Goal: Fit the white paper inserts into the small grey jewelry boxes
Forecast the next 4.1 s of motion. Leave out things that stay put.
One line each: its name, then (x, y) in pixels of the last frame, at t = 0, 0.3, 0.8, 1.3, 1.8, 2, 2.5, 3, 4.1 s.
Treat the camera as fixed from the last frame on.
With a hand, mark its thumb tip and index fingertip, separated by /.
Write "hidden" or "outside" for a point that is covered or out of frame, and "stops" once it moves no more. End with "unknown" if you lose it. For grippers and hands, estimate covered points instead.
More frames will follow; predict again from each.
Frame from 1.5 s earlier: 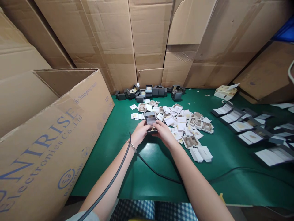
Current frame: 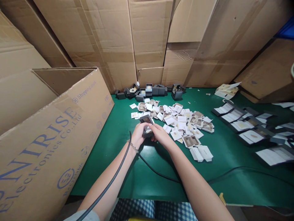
small grey hinged jewelry box: (147, 126) (147, 126) (144, 122) (149, 122) (149, 122) (147, 121) (151, 123) (153, 125) (156, 127)
white paper insert: hidden hidden hidden (161, 116) (157, 116) (152, 121) (158, 123) (154, 127) (156, 130)
left hand: (150, 124)/(150, 125) (149, 123)/(149, 120) (146, 121)/(145, 118) (151, 124)/(148, 116) (151, 123)/(149, 116) (149, 121)/(146, 116) (152, 125)/(151, 117) (153, 128)/(154, 121) (155, 130)/(159, 122)
right hand: (148, 125)/(149, 131) (160, 120)/(157, 125) (159, 124)/(157, 121) (162, 118)/(165, 115) (158, 119)/(157, 116) (156, 124)/(151, 121) (157, 124)/(157, 117) (162, 120)/(157, 113) (158, 120)/(160, 115)

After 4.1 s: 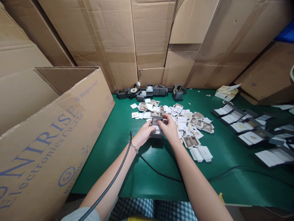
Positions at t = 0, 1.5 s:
small grey hinged jewelry box: (157, 126) (141, 119)
left hand: (156, 130)/(159, 122) (142, 121)/(133, 116)
right hand: (158, 120)/(160, 115) (157, 123)/(153, 122)

